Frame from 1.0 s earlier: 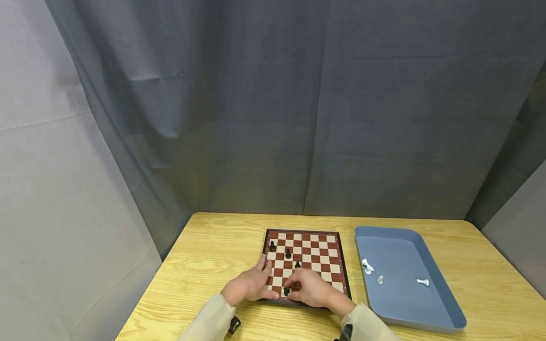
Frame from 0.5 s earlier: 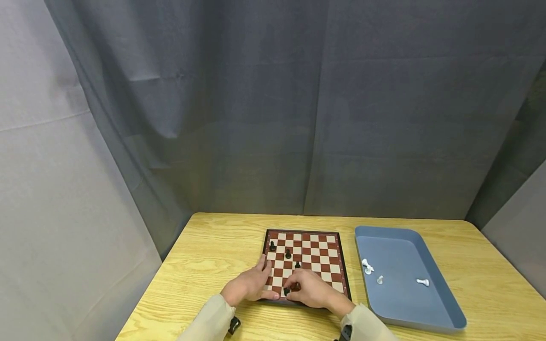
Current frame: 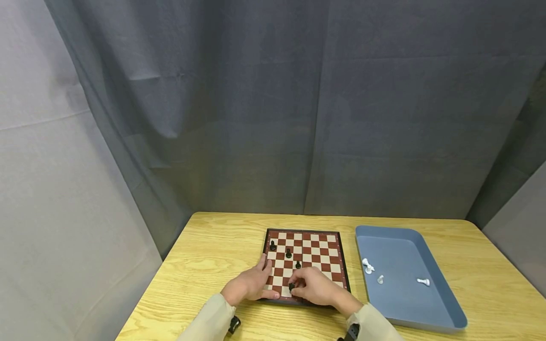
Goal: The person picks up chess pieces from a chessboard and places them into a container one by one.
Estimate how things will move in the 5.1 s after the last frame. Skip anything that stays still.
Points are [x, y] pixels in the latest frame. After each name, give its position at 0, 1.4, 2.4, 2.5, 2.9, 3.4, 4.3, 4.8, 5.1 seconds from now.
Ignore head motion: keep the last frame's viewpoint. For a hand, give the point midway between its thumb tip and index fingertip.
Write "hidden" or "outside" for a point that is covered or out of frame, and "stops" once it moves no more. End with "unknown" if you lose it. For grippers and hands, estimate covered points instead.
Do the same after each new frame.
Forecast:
black chess piece: [292, 287] [339, 266] [370, 261] [373, 260] [383, 260] [391, 263] [374, 277] stops
right hand: [296, 285] [341, 265] [371, 262] [374, 262] [384, 260] [392, 263] [393, 261] [373, 257] [358, 256]

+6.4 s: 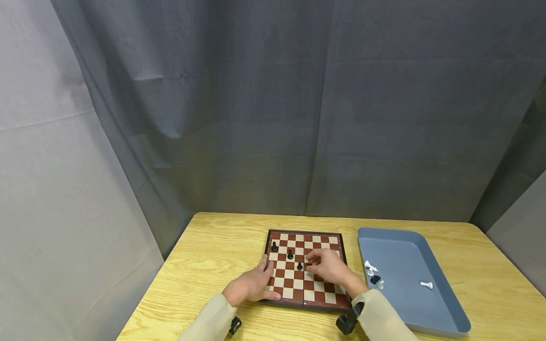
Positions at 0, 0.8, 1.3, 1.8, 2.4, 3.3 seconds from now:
black chess pawn: [299, 267] [300, 267] [301, 267] [303, 267] [310, 267] [335, 251]
right hand: [312, 261] [305, 264] [305, 266] [307, 266] [314, 265] [339, 250]

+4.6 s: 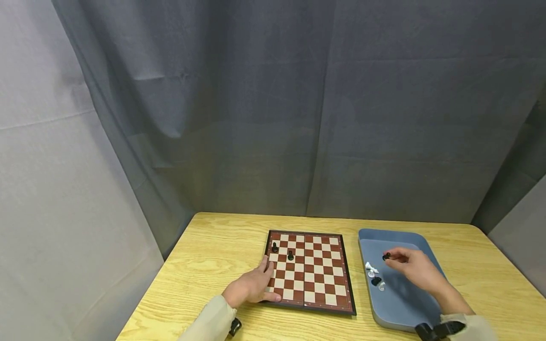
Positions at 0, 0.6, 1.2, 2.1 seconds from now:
black chess pawn: [386, 257] [400, 262] [388, 290] [388, 290]
right hand: [387, 256] [402, 262] [405, 266] [369, 255]

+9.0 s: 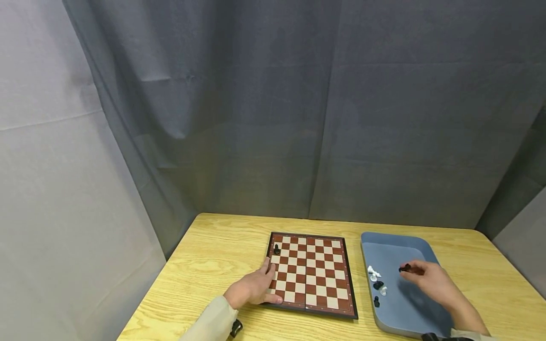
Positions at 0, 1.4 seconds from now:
right hand: [403, 268] [347, 253]

